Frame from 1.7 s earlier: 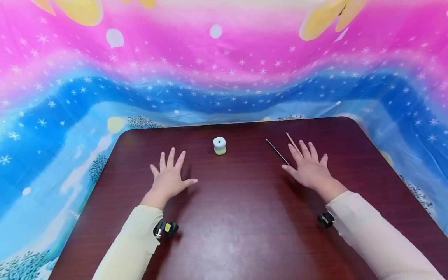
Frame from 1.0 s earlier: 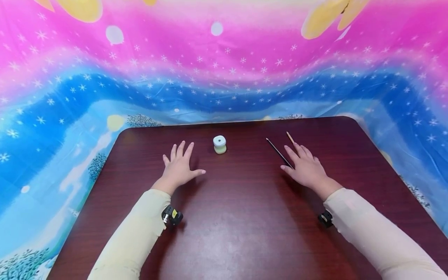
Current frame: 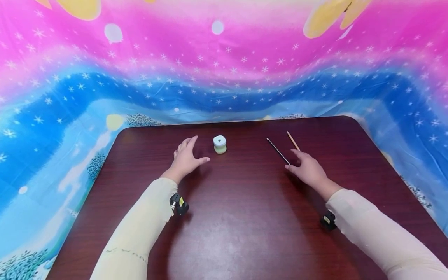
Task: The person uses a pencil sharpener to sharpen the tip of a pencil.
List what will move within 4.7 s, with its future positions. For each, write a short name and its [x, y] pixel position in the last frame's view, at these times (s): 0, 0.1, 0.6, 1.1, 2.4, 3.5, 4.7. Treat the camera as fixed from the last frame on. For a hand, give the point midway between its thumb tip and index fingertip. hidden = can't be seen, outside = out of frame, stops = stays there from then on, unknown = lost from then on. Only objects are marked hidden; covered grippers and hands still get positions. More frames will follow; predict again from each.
green and white pencil sharpener: [220, 145] [220, 145] [220, 145] [220, 145] [220, 143] [213, 142] [210, 149]
left hand: [204, 146] [205, 146] [210, 143] [216, 141] [224, 143] [217, 141] [215, 148]
right hand: [292, 157] [293, 157] [296, 163] [295, 167] [294, 171] [299, 167] [296, 162]

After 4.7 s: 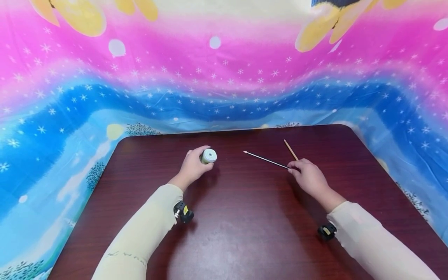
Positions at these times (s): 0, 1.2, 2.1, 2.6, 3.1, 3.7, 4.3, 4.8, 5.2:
green and white pencil sharpener: [209, 156] [215, 163] [216, 162] [217, 163] [217, 165] [218, 167] [218, 167] stops
black striped pencil: [270, 161] [266, 161] [262, 159] [258, 162] [256, 165] [253, 165] [253, 165] [252, 166] [250, 169]
left hand: [213, 156] [222, 161] [224, 162] [224, 163] [225, 165] [226, 167] [225, 168] stops
right hand: [292, 169] [290, 168] [287, 164] [283, 165] [280, 167] [277, 167] [274, 166] [274, 167] [270, 170]

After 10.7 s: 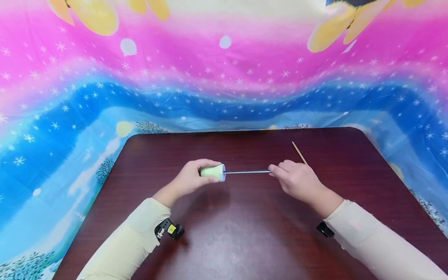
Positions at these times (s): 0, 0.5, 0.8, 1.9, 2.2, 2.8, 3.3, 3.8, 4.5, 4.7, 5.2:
right hand: [272, 170] [273, 183] [271, 176] [272, 175] [272, 177] [273, 176] [270, 169] [272, 173] [271, 167] [271, 171] [271, 177]

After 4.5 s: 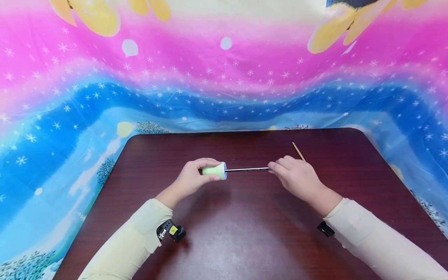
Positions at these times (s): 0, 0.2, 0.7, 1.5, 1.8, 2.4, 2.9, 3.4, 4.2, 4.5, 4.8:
right hand: [271, 167] [272, 171] [271, 178] [272, 173] [271, 179] [270, 167] [272, 169] [270, 170] [271, 169] [272, 173] [273, 180]

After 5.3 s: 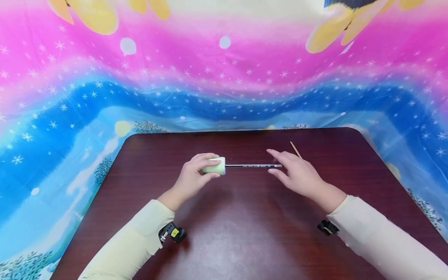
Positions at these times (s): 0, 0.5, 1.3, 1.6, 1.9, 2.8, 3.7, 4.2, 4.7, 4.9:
right hand: [269, 164] [271, 171] [269, 168] [270, 173] [269, 177] [268, 175] [270, 167] [271, 175] [271, 177] [269, 166]

